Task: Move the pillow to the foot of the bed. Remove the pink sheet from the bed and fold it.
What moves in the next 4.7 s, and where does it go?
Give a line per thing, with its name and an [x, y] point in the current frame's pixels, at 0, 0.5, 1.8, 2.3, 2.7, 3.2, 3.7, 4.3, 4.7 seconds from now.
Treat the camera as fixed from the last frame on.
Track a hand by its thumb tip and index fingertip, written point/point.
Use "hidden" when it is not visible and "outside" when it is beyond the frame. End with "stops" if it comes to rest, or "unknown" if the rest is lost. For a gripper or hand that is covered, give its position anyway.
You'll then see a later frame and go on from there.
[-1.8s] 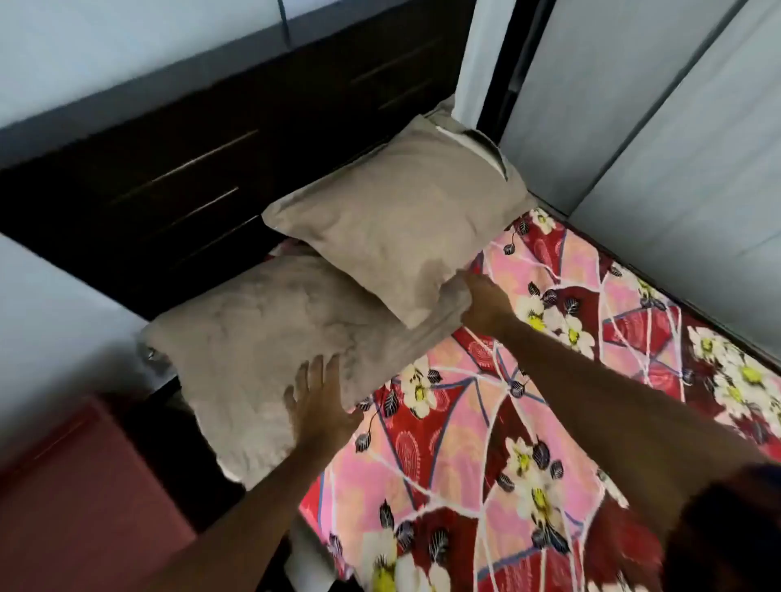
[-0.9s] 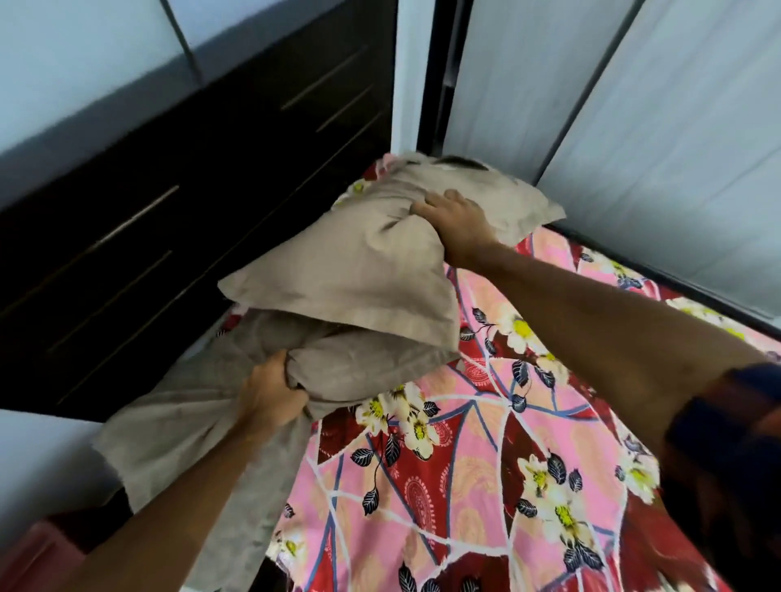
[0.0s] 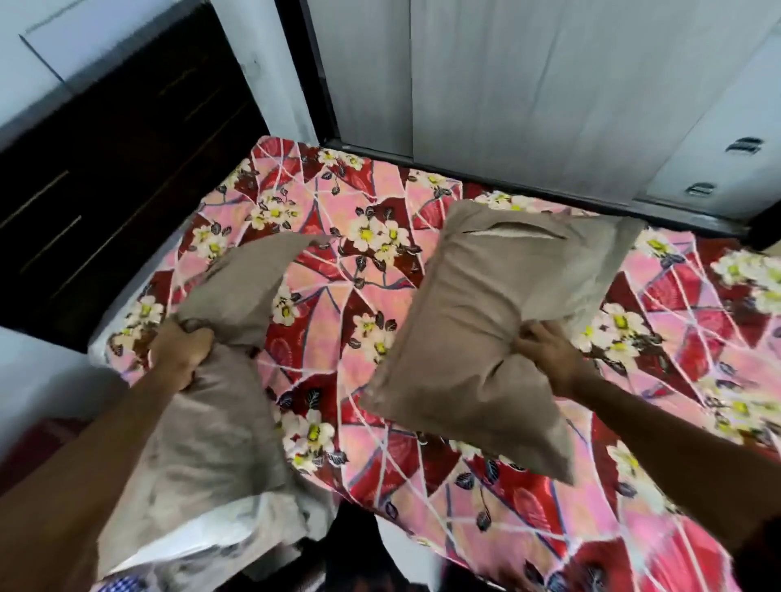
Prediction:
beige pillow with slit opening: [494, 323] [555, 356] outside outside outside outside hidden hidden hidden
grey-brown pillow with white end: [214, 409] [449, 332] [735, 434] [774, 486] outside outside outside hidden hidden
left hand: [211, 331]/[199, 331] [500, 282]/[476, 260] outside outside outside outside [434, 487]/[429, 485] [207, 485]/[208, 487] [152, 413]/[151, 410]
right hand: [522, 368]/[513, 349] [570, 347]/[585, 355] outside outside outside outside [487, 458]/[483, 464] [271, 434]/[266, 439] [212, 393]/[211, 398]

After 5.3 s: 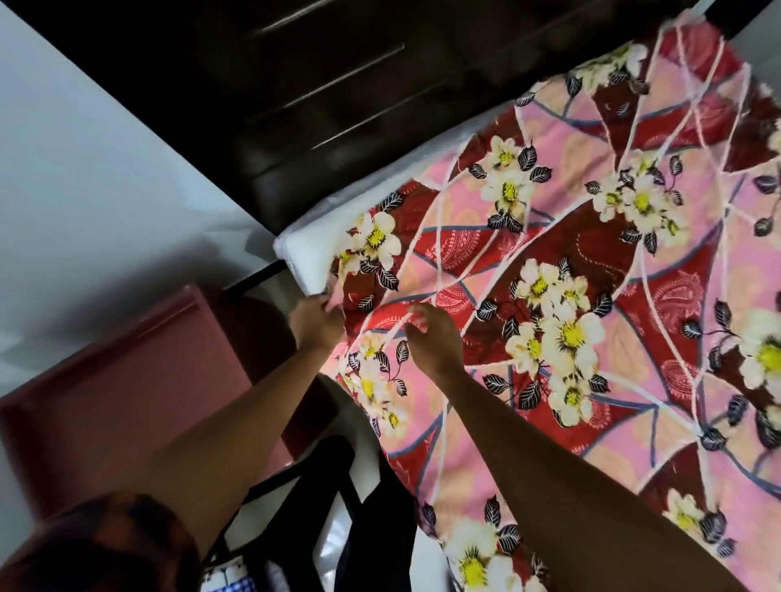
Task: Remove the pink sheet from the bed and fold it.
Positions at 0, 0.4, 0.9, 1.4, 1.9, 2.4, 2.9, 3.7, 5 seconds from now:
pink floral bed sheet: [598, 330] [667, 359] [709, 394] [652, 277] [657, 259] [664, 258] [660, 281] [691, 392] outside
left hand: [337, 306]/[338, 302] [428, 329]/[417, 331] [479, 251]/[470, 246] [598, 147]/[625, 94] [675, 80]/[693, 65] [744, 88]/[749, 98] [615, 143]/[621, 154] [636, 183]/[659, 163] outside
right hand: [410, 327]/[406, 312] [477, 314]/[468, 319] [574, 324]/[573, 311] [655, 162]/[703, 132] [636, 167]/[723, 110] [638, 168]/[725, 119] [669, 157]/[682, 135] [641, 283]/[670, 257] outside

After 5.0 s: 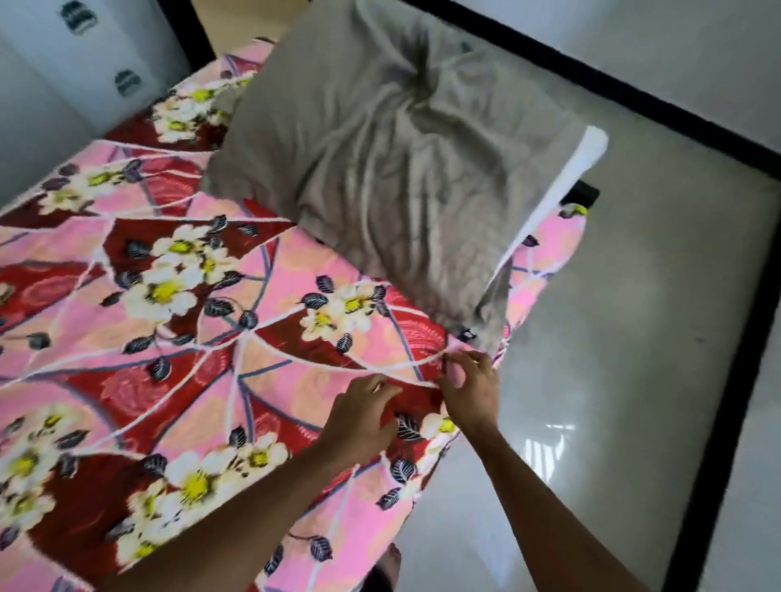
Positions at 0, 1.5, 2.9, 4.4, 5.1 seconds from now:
beige pillow with slit opening: [491, 320] [491, 320] [248, 264] [217, 232] [217, 232]
grey-brown pillow with white end: [403, 153] [403, 153] [163, 390] [92, 325] [92, 325]
pink floral bed sheet: [220, 366] [220, 366] [220, 366] [393, 198] [349, 197]
left hand: [396, 421]/[398, 387] [381, 139]/[332, 167] [85, 506]/[30, 485] [523, 212]/[529, 212] [417, 233]/[419, 230]
right hand: [446, 377]/[448, 364] [573, 68]/[553, 75] [319, 356]/[307, 320] [512, 225]/[507, 228] [453, 210]/[439, 205]

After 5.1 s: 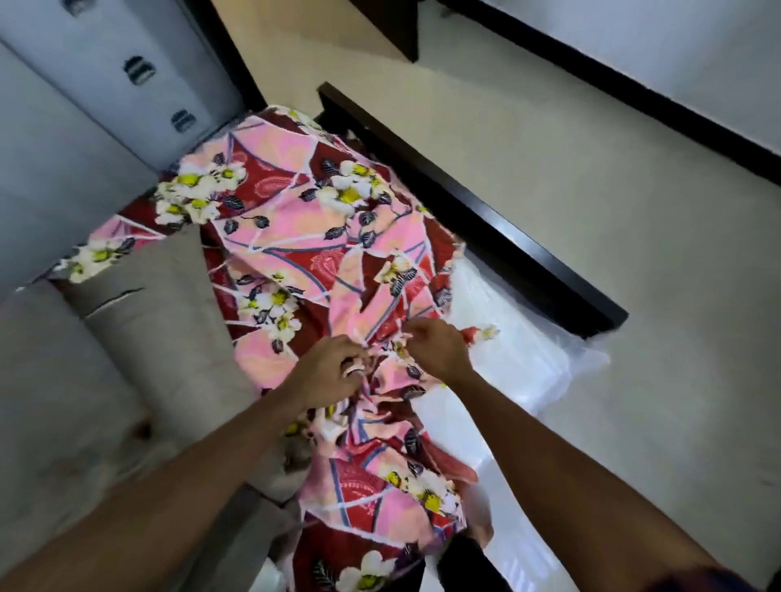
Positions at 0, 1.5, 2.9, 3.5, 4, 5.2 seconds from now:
beige pillow with slit opening: [189, 342] [189, 342] [189, 342] [189, 342] [146, 326] [351, 113]
grey-brown pillow with white end: [67, 427] [67, 427] [67, 427] [147, 487] [150, 484] [353, 257]
pink floral bed sheet: [323, 293] [318, 294] [328, 429] outside outside [99, 478]
left hand: [357, 376]/[366, 366] [276, 228]/[285, 223] [246, 355]/[249, 343] outside outside [248, 313]/[234, 327]
right hand: [411, 342]/[402, 329] [309, 209]/[312, 213] [276, 414]/[300, 415] [112, 397]/[181, 354] [71, 430]/[104, 390] [357, 140]/[357, 133]

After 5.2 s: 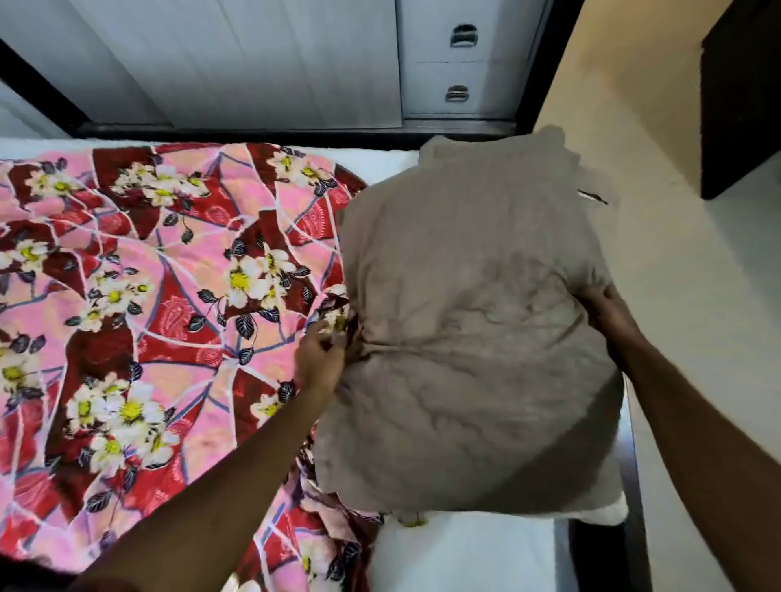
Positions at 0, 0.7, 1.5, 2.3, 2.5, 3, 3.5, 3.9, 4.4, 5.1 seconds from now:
beige pillow with slit opening: [594, 238] [567, 251] [404, 156] stops
grey-brown pillow with white end: [470, 336] [433, 334] [427, 312] stops
pink floral bed sheet: [171, 330] [144, 335] outside [26, 354] [55, 361] [43, 340] [109, 351] [134, 343] [134, 363] [150, 373]
left hand: [349, 330]/[332, 324] [144, 350]/[139, 342] outside [21, 465]/outside outside/[11, 445] [20, 373]/[21, 354] [83, 404]/[54, 355] [92, 415]/[114, 402] [32, 365]/outside outside
right hand: [572, 289]/[580, 275] [508, 300]/[518, 292] [282, 299]/[318, 265] [66, 427]/[45, 365] [77, 433]/[19, 370] [66, 351]/[88, 332] [142, 428]/[163, 417] [151, 348]/[176, 288] [130, 413]/[138, 398] [106, 273]/[126, 247]

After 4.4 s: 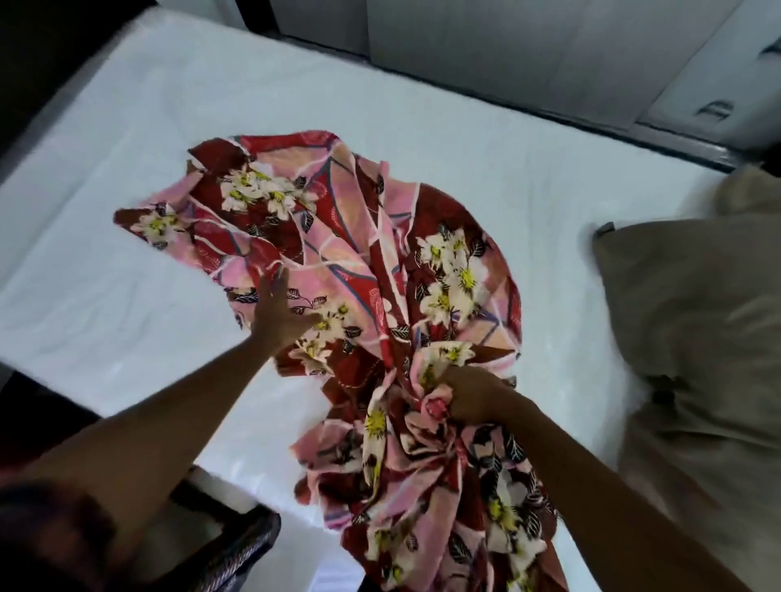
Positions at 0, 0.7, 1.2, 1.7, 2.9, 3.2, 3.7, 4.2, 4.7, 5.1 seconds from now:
pink floral bed sheet: [390, 336] [430, 359] [433, 345] [434, 356] [456, 350] [454, 368] [499, 411] [494, 384] [378, 348] [389, 263]
left hand: [321, 318]/[281, 270] [343, 266]/[344, 247] [378, 446]/[385, 394] [285, 375]/[300, 351] [218, 349]/[225, 340] [325, 398]/[299, 347] [504, 456]/[481, 461] [149, 377]/[139, 364] [232, 256]/[267, 224] outside/[24, 179]
right hand: [445, 410]/[436, 390] [481, 254]/[494, 225] [394, 498]/[421, 461] [436, 444]/[440, 446] [542, 413]/[536, 406] [510, 407]/[505, 428] [583, 342]/[571, 338] outside/[751, 340] [409, 237]/[416, 249] [658, 211]/[651, 211]

